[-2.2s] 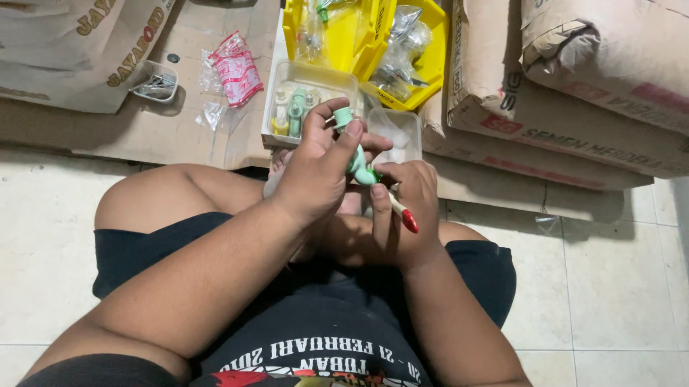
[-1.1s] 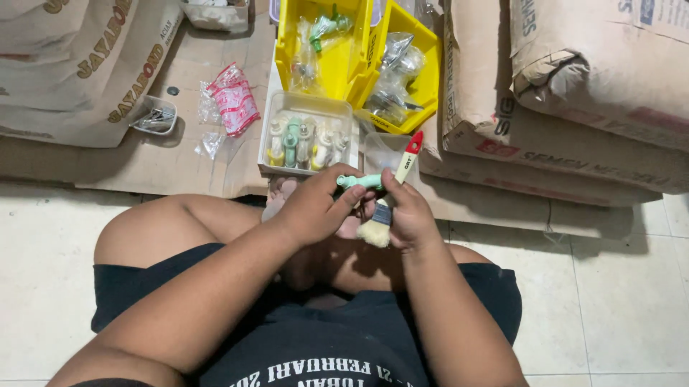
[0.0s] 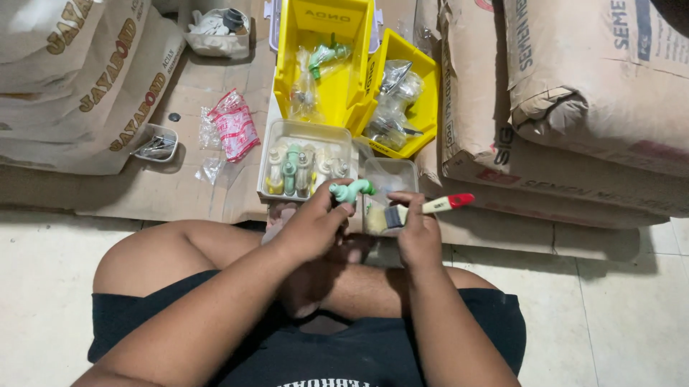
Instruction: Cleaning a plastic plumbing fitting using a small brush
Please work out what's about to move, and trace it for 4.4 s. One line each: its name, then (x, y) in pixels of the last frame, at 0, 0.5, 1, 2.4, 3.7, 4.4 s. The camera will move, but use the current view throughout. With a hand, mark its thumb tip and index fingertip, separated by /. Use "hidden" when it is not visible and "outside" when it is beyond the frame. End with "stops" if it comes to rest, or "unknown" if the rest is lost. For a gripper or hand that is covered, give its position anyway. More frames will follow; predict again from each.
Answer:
mint green plastic faucet: (353, 190) (355, 197) (364, 200) (363, 201) (355, 200) (354, 194)
small paintbrush with red-tipped handle: (420, 211) (417, 233) (435, 233) (422, 242) (423, 234) (407, 248)
left hand: (341, 202)/(346, 184) (345, 186)/(357, 183) (356, 192)/(366, 187) (355, 206)/(357, 192) (346, 205)/(356, 188) (334, 193)/(346, 184)
right hand: (419, 194)/(389, 194) (391, 215)/(404, 222) (410, 211)/(421, 220) (394, 222)/(399, 224) (391, 223)/(395, 204) (373, 244)/(379, 224)

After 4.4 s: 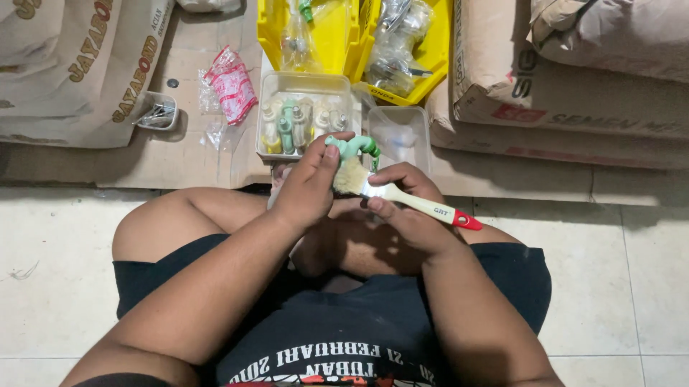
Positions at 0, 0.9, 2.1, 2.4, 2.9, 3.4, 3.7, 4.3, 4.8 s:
mint green plastic faucet: (352, 147) (355, 155) (347, 164) (348, 157) (346, 150) (355, 148) (350, 153) (334, 156) (338, 154)
small paintbrush with red-tipped handle: (407, 200) (412, 203) (418, 202) (407, 215) (425, 189) (440, 198) (436, 186) (418, 182) (432, 188)
left hand: (329, 147)/(344, 137) (333, 156)/(356, 143) (333, 157)/(353, 143) (328, 160)/(346, 143) (332, 156)/(348, 135) (341, 150)/(360, 128) (339, 158)/(356, 136) (325, 164)/(342, 141) (327, 159)/(344, 136)
right hand: (369, 198)/(377, 176) (380, 201)/(383, 190) (387, 192)/(395, 179) (372, 207)/(381, 194) (397, 171)/(405, 162) (411, 175)/(419, 167) (409, 163)/(416, 160) (388, 166)/(396, 164) (411, 165)/(414, 166)

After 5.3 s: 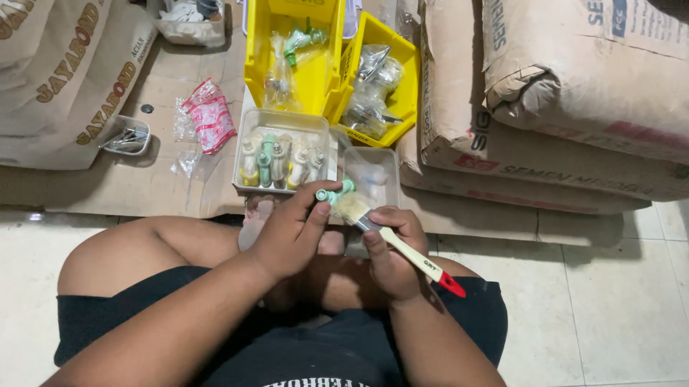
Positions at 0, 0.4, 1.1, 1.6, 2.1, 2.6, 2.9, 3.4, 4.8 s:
mint green plastic faucet: (335, 195) (335, 200) (331, 206) (305, 197) (279, 189) (272, 190) (275, 194) (273, 196) (272, 190)
small paintbrush with red-tipped handle: (398, 244) (400, 249) (402, 250) (371, 217) (348, 202) (342, 201) (346, 206) (343, 210) (343, 202)
small clear plastic container: (371, 181) (371, 181) (371, 181) (371, 181) (364, 218) (386, 227) (392, 226) (377, 198) (364, 183)
left hand: (323, 198)/(341, 180) (324, 205)/(341, 184) (333, 217)/(341, 190) (322, 206)/(317, 183) (294, 194)/(283, 177) (288, 190)/(277, 174) (291, 196)/(282, 179) (289, 199)/(280, 182) (290, 193)/(281, 177)
right hand: (370, 228)/(379, 217) (366, 232)/(379, 220) (371, 227)/(374, 224) (374, 214)/(350, 199) (295, 213)/(295, 211) (312, 246)/(319, 231) (343, 237)/(351, 226) (354, 229)/(351, 230) (279, 259)/(287, 240)

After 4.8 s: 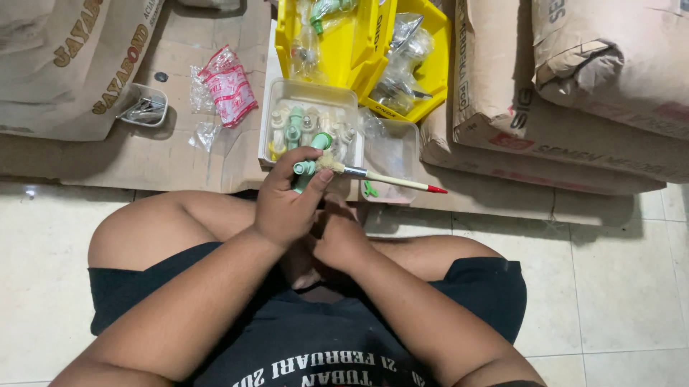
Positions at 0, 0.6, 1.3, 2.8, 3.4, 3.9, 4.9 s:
mint green plastic faucet: (309, 163) (323, 163) (327, 145) (367, 164) (370, 164) (370, 165) (374, 168)
small paintbrush with red-tipped handle: (380, 177) (393, 183) (411, 145) (427, 203) (427, 211) (428, 202) (430, 205)
left hand: (327, 167)/(317, 151) (341, 169)/(332, 149) (342, 148)/(333, 133) (353, 146)/(360, 144) (354, 149)/(361, 146) (357, 155)/(364, 151) (362, 161)/(368, 156)
right hand: (308, 233)/(312, 215) (303, 235)/(311, 227) (348, 215)/(345, 198) (404, 194)/(411, 193) (399, 204)/(408, 201) (404, 193)/(410, 193) (405, 196)/(411, 194)

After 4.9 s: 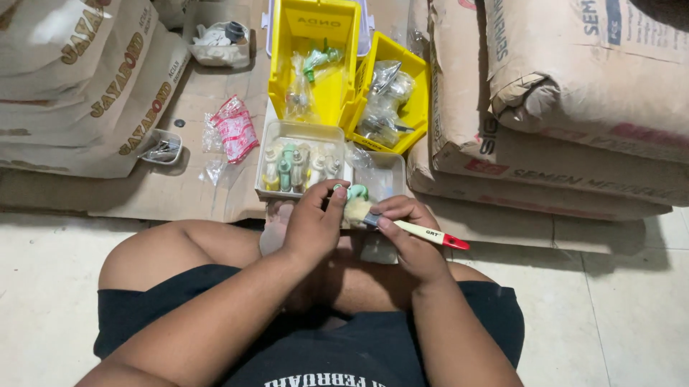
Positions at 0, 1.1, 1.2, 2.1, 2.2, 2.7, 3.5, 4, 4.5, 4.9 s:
small paintbrush with red-tipped handle: (406, 227) (410, 229) (416, 218) (419, 230) (412, 244) (406, 255) (413, 247) (411, 237) (406, 253) (403, 249)
left hand: (341, 187)/(348, 183) (345, 189)/(349, 182) (343, 188)/(348, 180) (342, 181)/(345, 174) (338, 175)/(343, 170) (345, 176)/(349, 172) (354, 184)/(360, 177) (348, 185)/(353, 179) (352, 189)/(355, 180) (354, 193)/(359, 179)
right hand: (381, 218)/(388, 216) (384, 219)/(390, 218) (395, 206)/(401, 205) (396, 220)/(405, 224) (384, 237)/(396, 239) (377, 249)/(389, 251) (386, 242)/(396, 244) (390, 223)/(398, 230) (386, 238)/(393, 242) (387, 233)/(394, 236)

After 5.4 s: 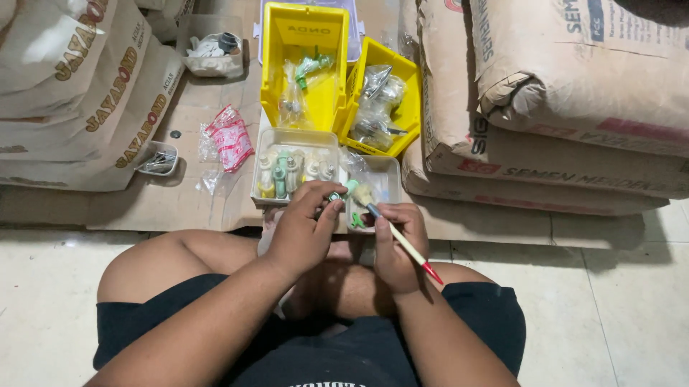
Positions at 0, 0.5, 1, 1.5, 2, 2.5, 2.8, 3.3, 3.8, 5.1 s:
mint green plastic faucet: (341, 193) (330, 203) (336, 206) (342, 207) (336, 210) (333, 212) (333, 209) (336, 215) (341, 218) (350, 217)
small paintbrush with red-tipped handle: (397, 234) (397, 241) (396, 246) (409, 231) (400, 239) (397, 239) (406, 234) (409, 230) (420, 226) (422, 227)
left hand: (337, 198)/(345, 187) (330, 208)/(337, 197) (350, 223)/(332, 201) (349, 217)/(343, 202) (341, 219)/(339, 206) (336, 222)/(333, 209) (336, 220)/(333, 207) (340, 225)/(337, 212) (343, 230)/(340, 218) (349, 231)/(348, 215)
right hand: (382, 217)/(384, 215) (381, 226)/(383, 224) (379, 229)/(378, 230) (396, 214)/(393, 217) (386, 221)/(385, 224) (383, 223)/(380, 225) (391, 219)/(389, 223) (392, 215)/(391, 218) (402, 212)/(400, 217) (405, 213)/(405, 220)

